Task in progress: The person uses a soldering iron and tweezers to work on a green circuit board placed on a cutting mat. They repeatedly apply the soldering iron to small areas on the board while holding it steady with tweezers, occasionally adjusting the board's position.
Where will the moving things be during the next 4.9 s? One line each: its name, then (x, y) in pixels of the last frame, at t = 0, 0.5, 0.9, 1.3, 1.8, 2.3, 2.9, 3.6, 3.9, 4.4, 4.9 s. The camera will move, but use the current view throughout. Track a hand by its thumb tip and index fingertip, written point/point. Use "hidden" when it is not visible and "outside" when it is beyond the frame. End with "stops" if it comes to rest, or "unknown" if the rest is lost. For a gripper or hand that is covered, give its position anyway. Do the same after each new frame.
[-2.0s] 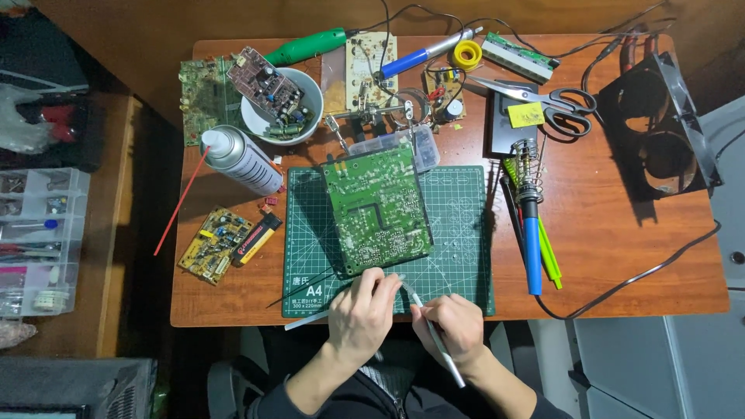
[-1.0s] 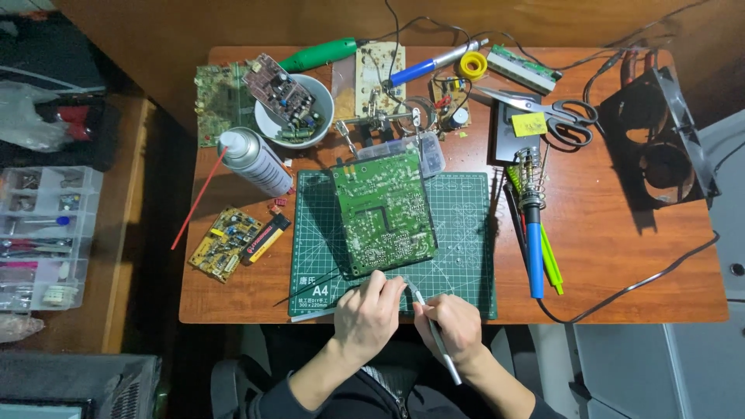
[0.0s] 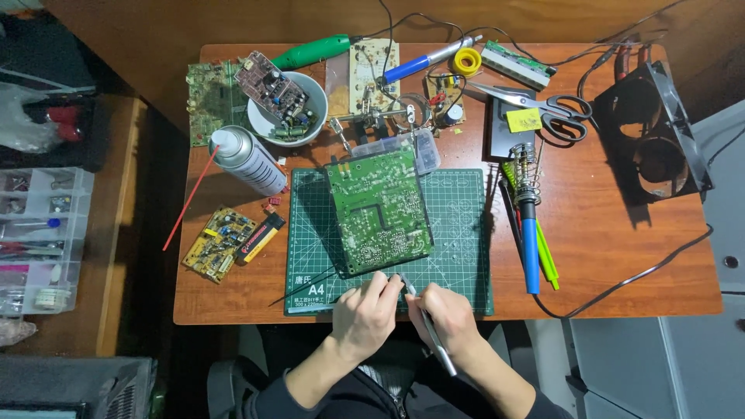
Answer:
silver craft knife: (430, 327) (428, 324) (459, 319) (463, 321) (469, 320) (453, 333) (434, 334) (432, 335) (430, 334) (430, 327) (447, 330)
right hand: (412, 296)/(424, 312) (409, 292)/(424, 307) (441, 292)/(453, 302) (444, 292)/(453, 296) (447, 297)/(453, 297) (431, 303)/(436, 306) (416, 306)/(428, 316) (417, 306)/(426, 322) (416, 305)/(424, 321) (417, 293)/(427, 313) (430, 301)/(441, 309)

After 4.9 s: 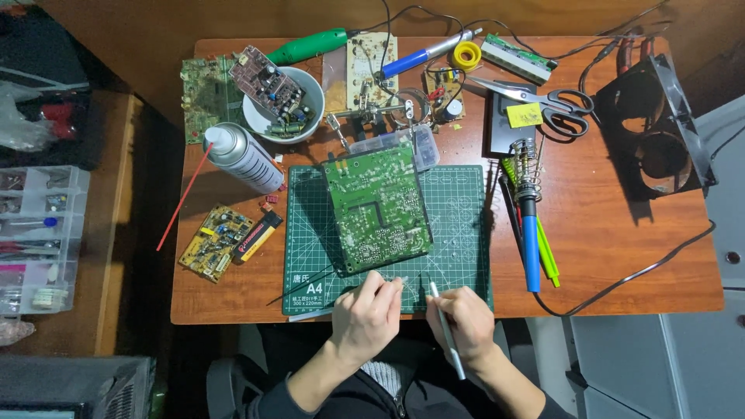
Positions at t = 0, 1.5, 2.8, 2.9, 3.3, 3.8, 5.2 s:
silver craft knife: (446, 328) (476, 315) (475, 329) (476, 326) (444, 326) (442, 328) (433, 330)
right hand: (429, 299)/(440, 307) (455, 289)/(466, 290) (453, 299)/(465, 307) (456, 297)/(465, 302) (423, 302)/(430, 300) (427, 301)/(436, 309) (418, 302)/(425, 314)

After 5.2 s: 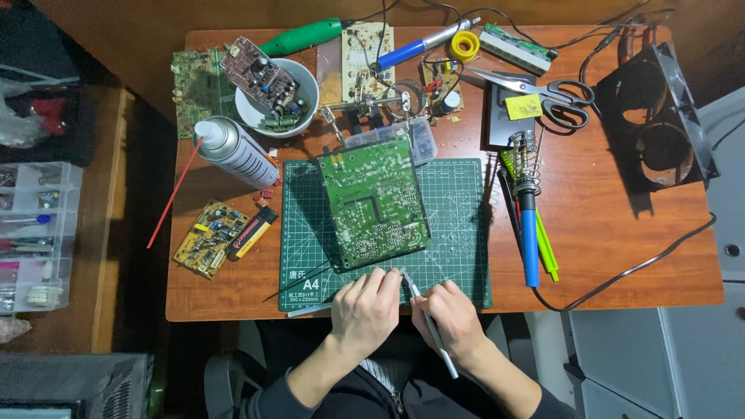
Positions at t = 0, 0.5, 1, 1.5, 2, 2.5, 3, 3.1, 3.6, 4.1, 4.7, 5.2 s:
silver craft knife: (431, 326) (429, 317) (436, 324) (434, 324) (438, 327) (441, 327) (448, 326) (450, 328) (445, 331) (436, 329) stops
left hand: (396, 273)/(392, 286) (398, 275)/(396, 279) (401, 273)/(389, 288) (407, 275)/(402, 276) (408, 272)/(403, 272) (408, 275)/(404, 273) (413, 271)/(410, 270) (413, 270)/(409, 271) (404, 277)/(400, 277) (403, 276)/(399, 274) (403, 277)/(398, 276) (402, 275)/(396, 283)
right hand: (416, 298)/(423, 310) (417, 288)/(428, 307) (423, 294)/(432, 307) (420, 296)/(429, 308) (422, 302)/(432, 312) (424, 296)/(435, 307) (429, 298)/(438, 307) (430, 298)/(442, 311) (422, 300)/(437, 315) stops

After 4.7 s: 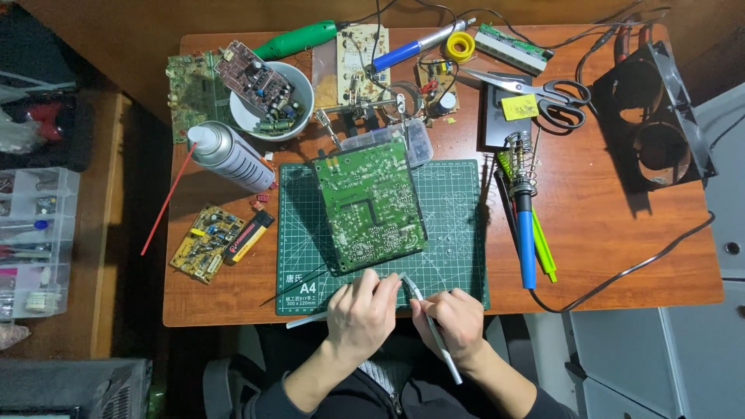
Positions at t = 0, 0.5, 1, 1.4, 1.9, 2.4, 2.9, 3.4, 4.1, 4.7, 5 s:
silver craft knife: (433, 331) (430, 331) (426, 328) (425, 321) (438, 327) (430, 331) (425, 330) (425, 329) (421, 321) (433, 333) (432, 335)
right hand: (414, 300)/(427, 313) (414, 299)/(429, 318) (410, 292)/(425, 314) (408, 289)/(425, 308) (421, 298)/(432, 309) (411, 300)/(422, 311) (407, 299)/(421, 313) (406, 291)/(422, 310) (404, 286)/(420, 306) (412, 301)/(424, 312) (410, 301)/(422, 313)

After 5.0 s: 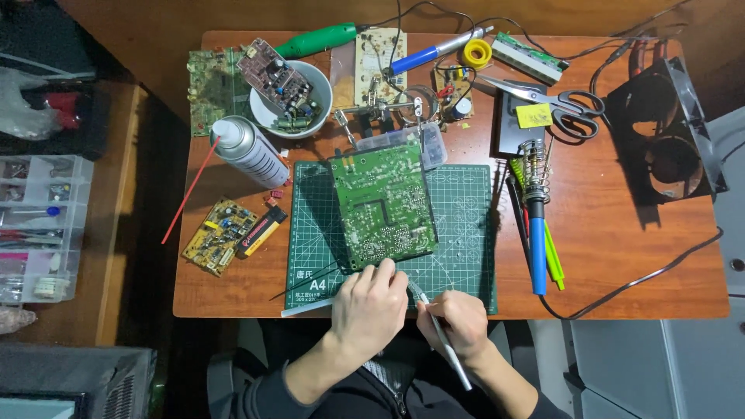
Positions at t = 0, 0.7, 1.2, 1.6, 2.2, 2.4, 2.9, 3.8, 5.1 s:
translucent hot glue stick: (318, 305) (315, 297) (254, 302) (312, 308) (322, 301) (320, 300) (312, 301) stops
left hand: (399, 283)/(395, 290) (396, 281)/(391, 286) (350, 258)/(349, 258) (397, 282)/(394, 285) (400, 287)/(398, 285) (398, 284)/(396, 287) (395, 280)/(390, 290) (402, 279)/(400, 280) (401, 281)/(396, 281)

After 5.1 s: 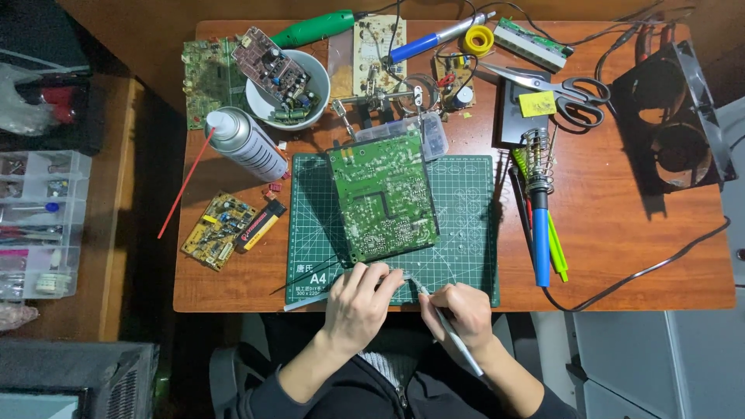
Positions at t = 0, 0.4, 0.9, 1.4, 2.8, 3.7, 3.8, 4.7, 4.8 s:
silver craft knife: (449, 329) (451, 327) (447, 327) (449, 327) (430, 278) (419, 266) (419, 264) (430, 263) (428, 265)
translucent hot glue stick: (317, 299) (317, 298) (294, 298) (254, 262) (288, 249) stops
left hand: (402, 274)/(397, 274) (397, 271)/(396, 276) (379, 276)/(375, 267) (324, 222)/(326, 211) (369, 246)/(372, 234) (351, 234)/(355, 227) (348, 234)/(352, 225) (341, 234)/(342, 224) (341, 238)/(344, 228)
right hand: (423, 294)/(437, 312) (422, 292)/(436, 308) (423, 295)/(437, 312) (424, 296)/(434, 307) (410, 255)/(418, 251) (399, 249)/(405, 247) (398, 250)/(405, 243) (410, 255)/(415, 229) (410, 254)/(414, 231)

